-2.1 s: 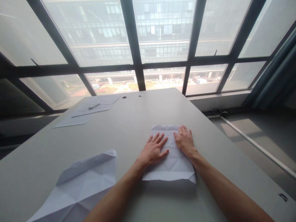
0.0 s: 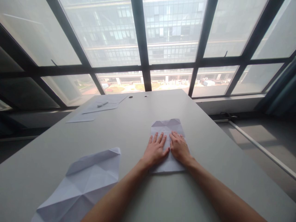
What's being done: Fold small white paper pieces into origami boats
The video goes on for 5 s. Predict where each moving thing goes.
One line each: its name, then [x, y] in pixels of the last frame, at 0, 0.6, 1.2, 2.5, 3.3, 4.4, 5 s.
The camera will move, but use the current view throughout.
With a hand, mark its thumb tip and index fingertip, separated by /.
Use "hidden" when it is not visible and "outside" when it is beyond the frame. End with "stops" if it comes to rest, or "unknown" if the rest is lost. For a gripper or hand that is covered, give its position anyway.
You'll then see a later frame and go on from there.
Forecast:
creased white paper sheet: [168, 146] [169, 146] [168, 152] stops
left hand: [169, 148]/[167, 136] [164, 143]/[165, 136] stops
right hand: [172, 141]/[169, 134] [177, 138]/[175, 133] [173, 140]/[173, 136] [169, 141]/[169, 133] [169, 141]/[169, 133] [172, 139]/[173, 132] [173, 139]/[174, 131]

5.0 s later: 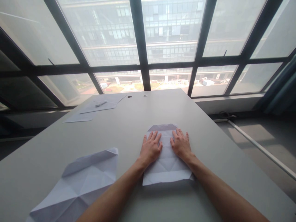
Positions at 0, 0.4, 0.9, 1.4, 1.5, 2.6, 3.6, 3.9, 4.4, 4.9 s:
left hand: [161, 143]/[162, 134] [163, 144]/[162, 134] [164, 145]/[163, 137] [161, 145]/[162, 135] [161, 145]/[163, 135] [166, 149]/[164, 135] [168, 150]/[165, 135] stops
right hand: [172, 139]/[172, 131] [166, 143]/[165, 134] [173, 137]/[175, 130] [165, 145]/[161, 135] [166, 144]/[162, 135] [168, 143]/[162, 135] [165, 143]/[163, 135] [173, 139]/[174, 132] stops

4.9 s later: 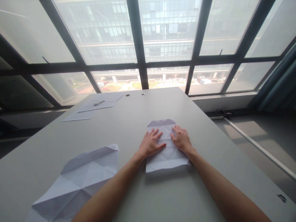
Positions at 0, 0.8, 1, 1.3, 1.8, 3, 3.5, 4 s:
left hand: [166, 145]/[162, 132] [164, 142]/[162, 132] [164, 142]/[164, 134] [163, 141]/[164, 137] [158, 131]/[154, 125] [162, 140]/[163, 133] [168, 145]/[170, 134] [168, 145]/[164, 132]
right hand: [172, 134]/[172, 128] [179, 127]/[176, 124] [172, 135]/[170, 128] [169, 141]/[168, 136] [174, 132]/[174, 135] [177, 133]/[174, 129] [166, 142]/[163, 133] [167, 141]/[167, 132]

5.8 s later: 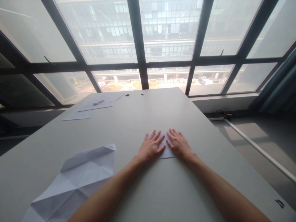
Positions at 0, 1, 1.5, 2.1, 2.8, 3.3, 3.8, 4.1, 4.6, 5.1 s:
left hand: [165, 146]/[165, 135] [166, 146]/[167, 136] [166, 148]/[167, 137] [166, 148]/[167, 138] [166, 149]/[167, 138] [166, 148]/[166, 137] [163, 149]/[163, 138] [162, 151]/[162, 139] [164, 155]/[162, 138] [164, 156]/[164, 140]

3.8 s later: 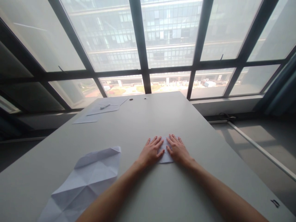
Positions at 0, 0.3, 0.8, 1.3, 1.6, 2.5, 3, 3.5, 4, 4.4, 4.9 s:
left hand: [164, 150]/[164, 140] [163, 152]/[163, 141] [165, 155]/[163, 140] [165, 157]/[165, 141] [166, 156]/[164, 141] [166, 155]/[165, 140] [166, 155]/[166, 141] [164, 151]/[164, 141] stops
right hand: [168, 146]/[167, 137] [167, 147]/[166, 138] [167, 146]/[165, 137] [167, 146]/[165, 138] [175, 143]/[170, 135] [166, 146]/[164, 138] [164, 148]/[164, 138] [167, 144]/[171, 135] [169, 143]/[172, 135] [165, 147]/[165, 137] [177, 137]/[177, 131]

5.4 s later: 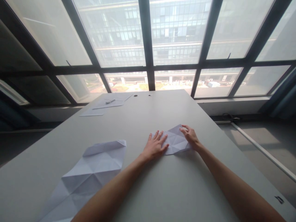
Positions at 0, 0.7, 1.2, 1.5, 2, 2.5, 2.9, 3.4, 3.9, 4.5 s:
creased white paper sheet: [173, 141] [163, 143] [164, 147] [165, 146] stops
left hand: [168, 145]/[168, 135] [151, 130]/[154, 126] [161, 142]/[164, 135] [167, 145]/[165, 134] [168, 146]/[168, 134] [168, 146]/[167, 134] [166, 144]/[167, 135] [165, 144]/[167, 135] unknown
right hand: [181, 128]/[180, 126] [176, 132]/[167, 134] [165, 148]/[161, 140] [166, 146]/[165, 134] [168, 143]/[167, 133] [168, 143]/[167, 134] [171, 140]/[169, 132] [169, 144]/[166, 134] [171, 155]/[167, 134] [169, 144]/[166, 135]

